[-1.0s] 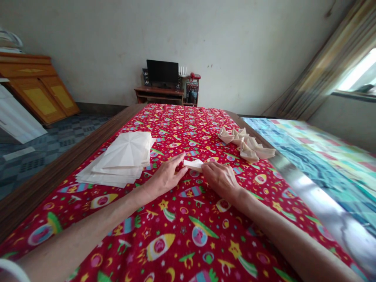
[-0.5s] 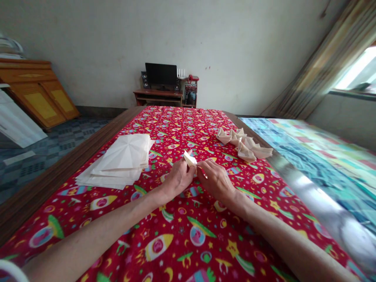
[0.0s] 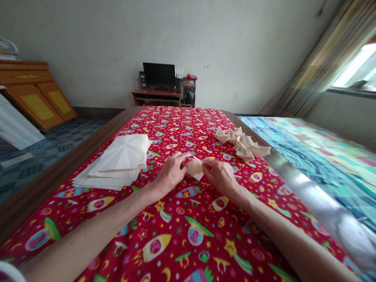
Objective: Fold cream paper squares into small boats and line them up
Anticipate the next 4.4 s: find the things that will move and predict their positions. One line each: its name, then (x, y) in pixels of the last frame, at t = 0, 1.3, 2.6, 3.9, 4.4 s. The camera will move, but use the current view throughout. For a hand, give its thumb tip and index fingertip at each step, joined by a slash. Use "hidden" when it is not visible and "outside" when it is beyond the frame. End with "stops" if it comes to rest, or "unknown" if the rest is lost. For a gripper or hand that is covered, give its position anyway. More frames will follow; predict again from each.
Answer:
left hand: (184, 164)/(192, 155) (191, 176)/(194, 177) (189, 170)/(187, 173) (187, 176)/(198, 167) (177, 181)/(192, 174)
right hand: (205, 166)/(203, 168) (207, 170)/(208, 173) (205, 167)/(206, 173) (202, 172)/(198, 172) (219, 181)/(202, 170)

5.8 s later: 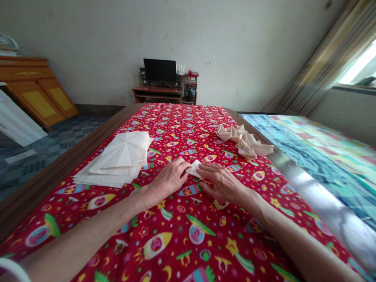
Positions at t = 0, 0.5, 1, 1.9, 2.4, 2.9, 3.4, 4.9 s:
left hand: (186, 173)/(193, 169) (191, 169)/(194, 165) (196, 168)/(202, 166) (187, 177)/(193, 174) (186, 185)/(193, 180) (186, 182)/(187, 183) (184, 172)/(181, 176) (186, 181)/(195, 173)
right hand: (202, 182)/(198, 180) (202, 168)/(198, 171) (208, 164)/(211, 178) (209, 186)/(194, 184) (201, 189)/(194, 185) (199, 184)/(193, 181) (196, 170)/(196, 172) (195, 168)/(200, 169)

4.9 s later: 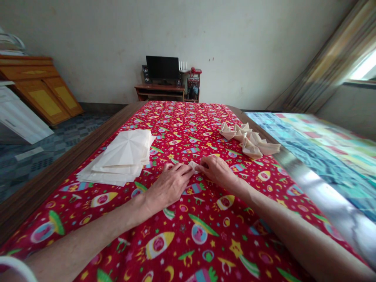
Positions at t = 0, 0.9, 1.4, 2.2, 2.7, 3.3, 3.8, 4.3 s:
left hand: (189, 180)/(198, 172) (184, 179)/(189, 175) (184, 172)/(189, 168) (189, 166)/(193, 161) (191, 166)/(194, 162) (189, 165)/(194, 153) (189, 170)/(192, 171) (186, 174)/(187, 177)
right hand: (198, 167)/(203, 168) (206, 168)/(213, 169) (196, 171)/(195, 171) (198, 170)/(194, 167) (198, 169)/(194, 167) (199, 164)/(196, 162) (200, 173)/(197, 172) (198, 173)/(198, 175)

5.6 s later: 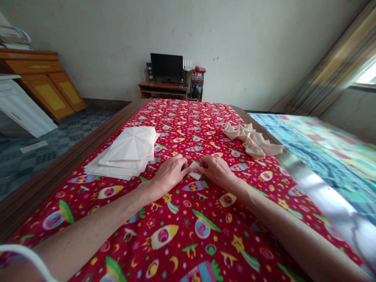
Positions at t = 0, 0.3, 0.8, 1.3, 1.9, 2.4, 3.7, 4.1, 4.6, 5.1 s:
left hand: (191, 169)/(185, 171) (189, 170)/(184, 170) (191, 164)/(190, 163) (195, 167)/(193, 171) (196, 172)/(192, 174) (192, 172)/(190, 176) (190, 170)/(183, 170) (193, 169)/(186, 169) (192, 163)/(189, 166) (196, 165)/(194, 165)
right hand: (196, 168)/(202, 168) (202, 168)/(203, 170) (199, 170)/(201, 176) (200, 165)/(199, 164) (203, 173)/(202, 175) (202, 173)/(199, 176) (200, 168)/(208, 171) (198, 170)/(205, 170) (202, 171)/(203, 173) (201, 167)/(203, 159)

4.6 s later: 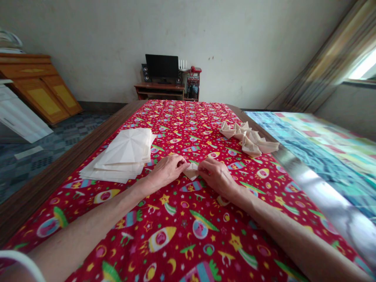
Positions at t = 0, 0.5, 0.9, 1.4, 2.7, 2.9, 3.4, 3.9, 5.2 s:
cream folded paper boat: (192, 171) (193, 171) (196, 171) (196, 157) (196, 166) (196, 167) (197, 167) (194, 166) (197, 172)
left hand: (188, 164)/(185, 167) (193, 165)/(190, 166) (195, 164)/(194, 165) (180, 152)/(179, 154) (179, 180)/(198, 168) (185, 181)/(194, 168) (191, 178)/(194, 167) (185, 167)/(189, 163) (190, 168)/(193, 169)
right hand: (198, 171)/(199, 173) (198, 167)/(199, 159) (199, 164)/(199, 170) (212, 154)/(211, 157) (204, 173)/(195, 166) (205, 176)/(197, 171) (206, 176)/(192, 169) (207, 170)/(200, 166) (201, 171)/(203, 178)

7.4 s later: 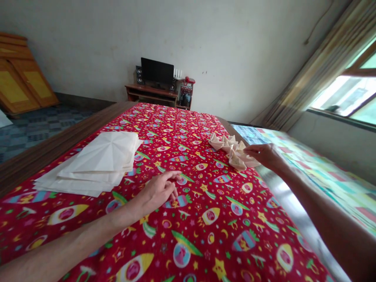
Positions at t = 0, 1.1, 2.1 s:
left hand: (178, 184)/(182, 174) (222, 179)/(228, 173) (241, 171)/(247, 170)
right hand: (248, 151)/(246, 151) (242, 152)/(240, 156) (241, 155)/(237, 156)

